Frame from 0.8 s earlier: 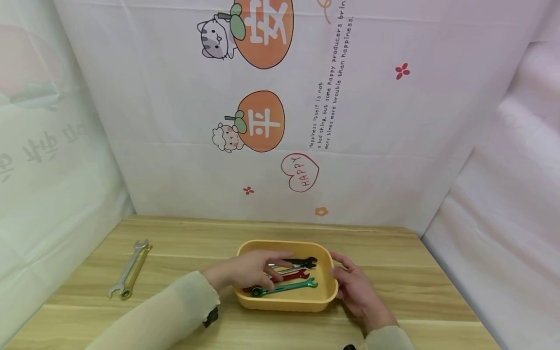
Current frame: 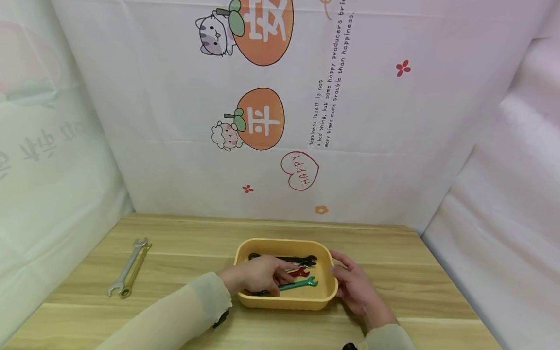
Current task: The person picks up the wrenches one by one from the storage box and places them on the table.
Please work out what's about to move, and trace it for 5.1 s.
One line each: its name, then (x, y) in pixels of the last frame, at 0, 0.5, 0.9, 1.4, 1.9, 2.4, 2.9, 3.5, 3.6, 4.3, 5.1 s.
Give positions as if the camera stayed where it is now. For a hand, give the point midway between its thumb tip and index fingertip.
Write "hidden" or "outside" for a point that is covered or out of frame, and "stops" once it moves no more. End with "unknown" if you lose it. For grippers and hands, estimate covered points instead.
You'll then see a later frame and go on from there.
green wrench: (288, 286) (288, 287) (288, 285) (287, 285) (283, 269) (275, 252) (250, 237) (205, 257) (196, 263) (165, 269) (151, 271)
left hand: (295, 282) (296, 284) (294, 283) (292, 282) (289, 266) (281, 246) (255, 229) (210, 249) (202, 254) (169, 262) (153, 264)

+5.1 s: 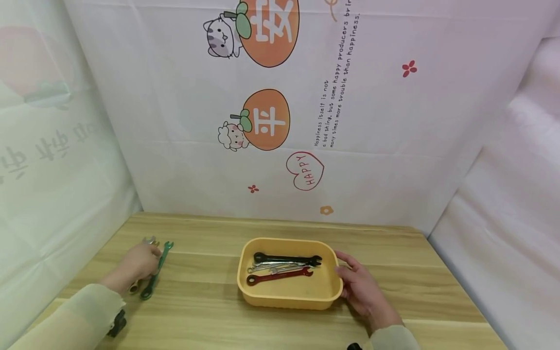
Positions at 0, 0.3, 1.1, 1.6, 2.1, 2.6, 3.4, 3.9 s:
left hand: (160, 261) (163, 256) (162, 261) (211, 241) (276, 256) (291, 258) (297, 268) (294, 274)

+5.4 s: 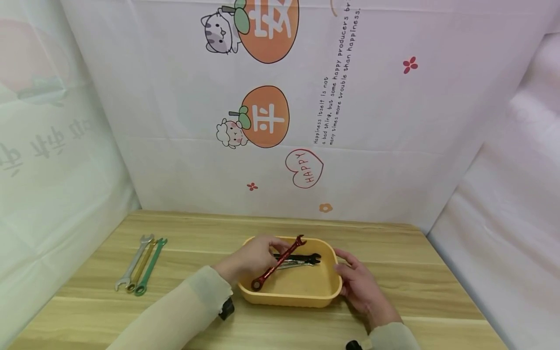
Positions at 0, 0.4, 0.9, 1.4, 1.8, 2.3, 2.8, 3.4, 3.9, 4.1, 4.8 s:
red wrench: (279, 262) (275, 252) (255, 234) (214, 243) (183, 263) (169, 268) (163, 267) (162, 268) (161, 267) (160, 266) (165, 261)
left hand: (288, 257) (283, 245) (261, 225) (220, 233) (190, 254) (175, 258) (169, 258) (164, 258) (171, 263) (170, 264) (232, 236)

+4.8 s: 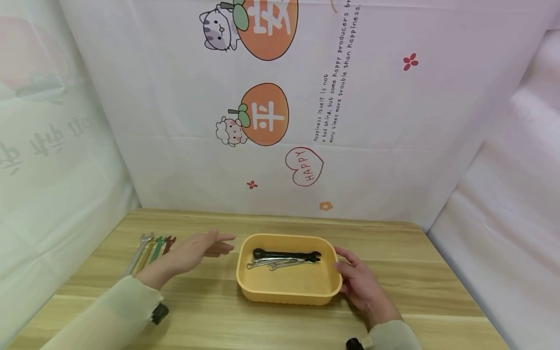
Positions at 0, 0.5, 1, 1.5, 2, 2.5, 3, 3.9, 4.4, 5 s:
small silver open-end wrench: (288, 263) (288, 263) (292, 263) (289, 273) (285, 274) (286, 274) (287, 268) (282, 257) (269, 246) (224, 240)
left hand: (232, 234) (279, 246) (292, 257) (293, 266) (295, 266) (294, 275) (289, 268) (291, 253) (275, 240) (230, 232)

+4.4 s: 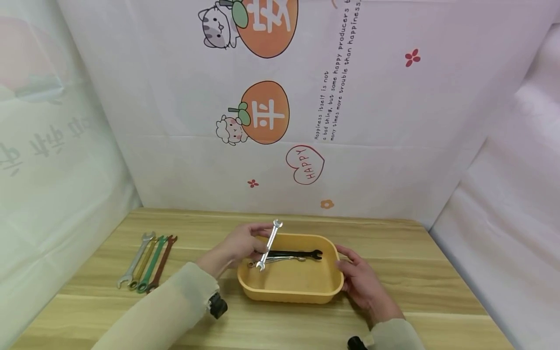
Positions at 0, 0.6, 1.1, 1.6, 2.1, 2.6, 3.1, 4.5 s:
small silver open-end wrench: (270, 245) (225, 239) (194, 259) (176, 266) stops
left hand: (276, 239) (231, 232) (201, 249) (180, 257) (177, 259) (177, 252) (178, 257) (279, 232)

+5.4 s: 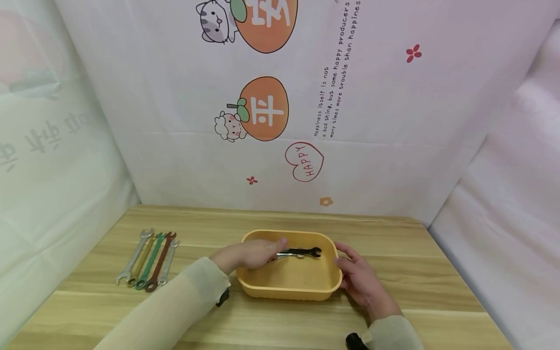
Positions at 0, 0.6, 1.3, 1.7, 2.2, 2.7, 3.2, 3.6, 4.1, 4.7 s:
black wrench: (291, 251) (293, 254) (290, 259) (291, 266) (292, 271) (290, 268) (289, 267) (285, 259) (282, 248) (263, 228)
thin silver ring wrench: (278, 257) (275, 271) (281, 276) stops
left hand: (292, 245) (292, 255) (297, 241) (294, 255) (295, 268) (295, 267) (292, 264) (292, 257) (291, 242) (270, 222)

